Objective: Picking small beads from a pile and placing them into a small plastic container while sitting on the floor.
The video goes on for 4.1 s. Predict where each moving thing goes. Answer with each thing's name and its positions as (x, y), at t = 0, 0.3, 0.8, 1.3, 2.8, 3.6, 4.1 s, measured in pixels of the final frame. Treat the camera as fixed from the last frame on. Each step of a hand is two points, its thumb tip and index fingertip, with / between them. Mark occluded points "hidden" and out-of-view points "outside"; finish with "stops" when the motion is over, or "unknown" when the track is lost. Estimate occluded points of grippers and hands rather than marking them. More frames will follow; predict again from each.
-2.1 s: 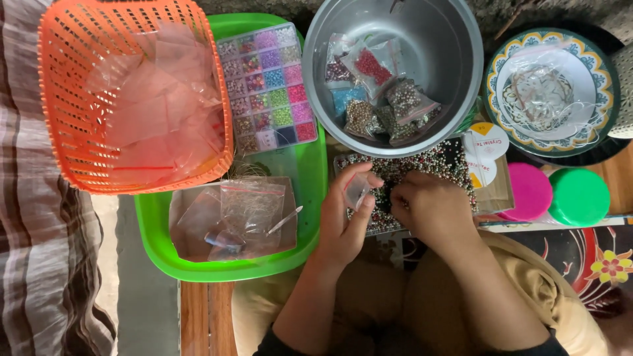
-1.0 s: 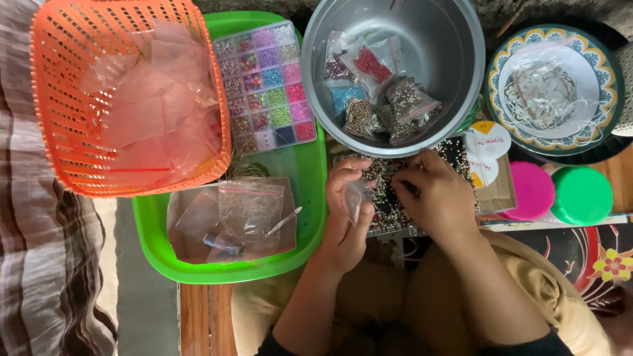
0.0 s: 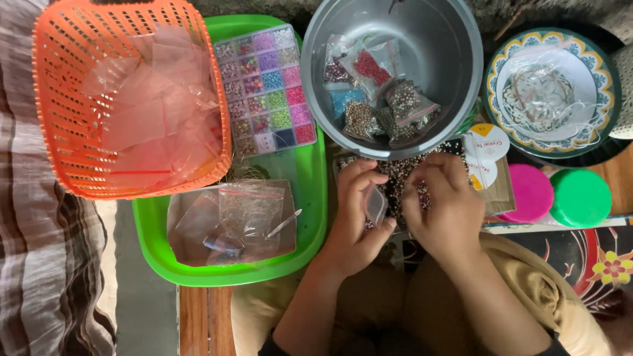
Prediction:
small clear plastic zip bag: (375, 205) (381, 205) (364, 204) (361, 203) (359, 208) (383, 213) (366, 205)
left hand: (394, 217)/(380, 178) (394, 218)/(395, 175) (382, 226)/(378, 175) (376, 224)/(373, 173) (373, 239)/(372, 176) (385, 233)/(404, 192) (392, 224)/(376, 171)
right hand: (410, 187)/(409, 188) (407, 207)/(405, 191) (399, 211)/(396, 208) (395, 210)/(387, 207) (378, 207)/(387, 216) (407, 215)/(407, 209) (416, 199)/(394, 199)

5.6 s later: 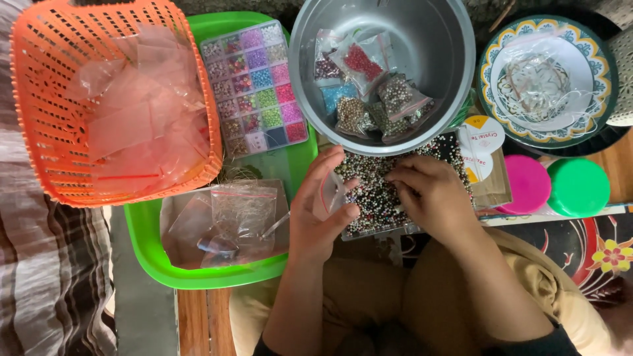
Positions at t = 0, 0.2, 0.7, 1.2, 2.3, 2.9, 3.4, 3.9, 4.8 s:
small clear plastic zip bag: (330, 195) (326, 188) (323, 191) (355, 206) (330, 188) (332, 189) (335, 190) (340, 190) (327, 192)
left hand: (361, 209)/(340, 155) (340, 194)/(333, 150) (310, 217)/(325, 150) (384, 225)/(355, 175) (358, 202)/(331, 163) (358, 204)/(332, 162) (361, 202)/(337, 161) (366, 204)/(344, 163) (350, 202)/(332, 166)
right hand: (396, 187)/(387, 179) (390, 191)/(374, 180) (409, 187)/(393, 182) (418, 201)/(415, 197) (382, 184)/(371, 184) (383, 184)/(379, 176) (381, 180)/(383, 176) (376, 184)/(378, 182) (382, 179)/(378, 172)

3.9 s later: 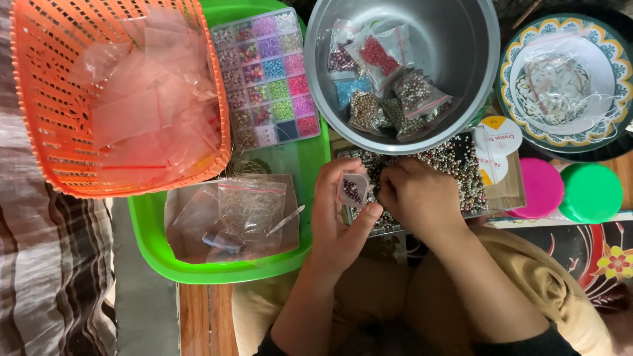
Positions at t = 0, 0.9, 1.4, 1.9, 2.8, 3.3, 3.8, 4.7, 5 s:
small clear plastic zip bag: (353, 189) (339, 191) (348, 191) (355, 192) (349, 192) (357, 194) stops
left hand: (380, 205)/(358, 161) (363, 202)/(345, 164) (370, 206)/(353, 166) (381, 206)/(362, 165) (378, 201)/(350, 164) (384, 205)/(359, 166) (385, 205)/(361, 167) (387, 207)/(363, 167) (381, 203)/(358, 164)
right hand: (387, 183)/(389, 180) (394, 178)/(390, 170) (385, 171)/(381, 166) (408, 190)/(399, 186) (393, 171)/(391, 164) (398, 166)/(397, 161) (390, 177)/(394, 170) (417, 173)/(410, 168) (394, 167)/(393, 163)

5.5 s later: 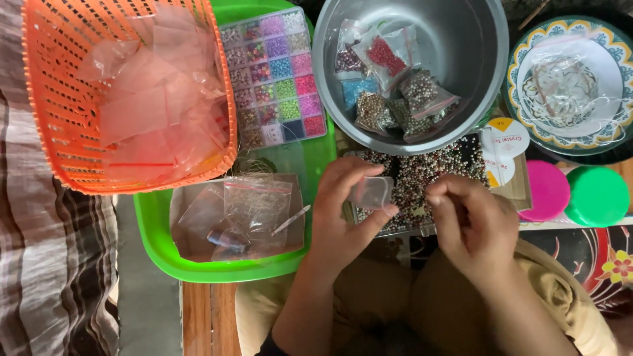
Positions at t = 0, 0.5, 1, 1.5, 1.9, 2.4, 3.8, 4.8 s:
small clear plastic zip bag: (373, 193) (357, 190) (362, 188) (383, 195) (351, 185) (356, 187) (372, 190) (353, 186)
left hand: (397, 206)/(377, 167) (384, 199)/(363, 164) (385, 199)/(365, 163) (406, 209)/(391, 176) (376, 195)/(358, 160) (382, 198)/(361, 164) (397, 201)/(381, 168) (379, 194)/(357, 159)
right hand: (431, 194)/(430, 187) (407, 180)/(400, 175) (385, 175)/(387, 172) (412, 188)/(407, 174) (389, 178)/(387, 173) (386, 180)/(388, 175) (398, 190)/(399, 180) (399, 185)/(393, 181)

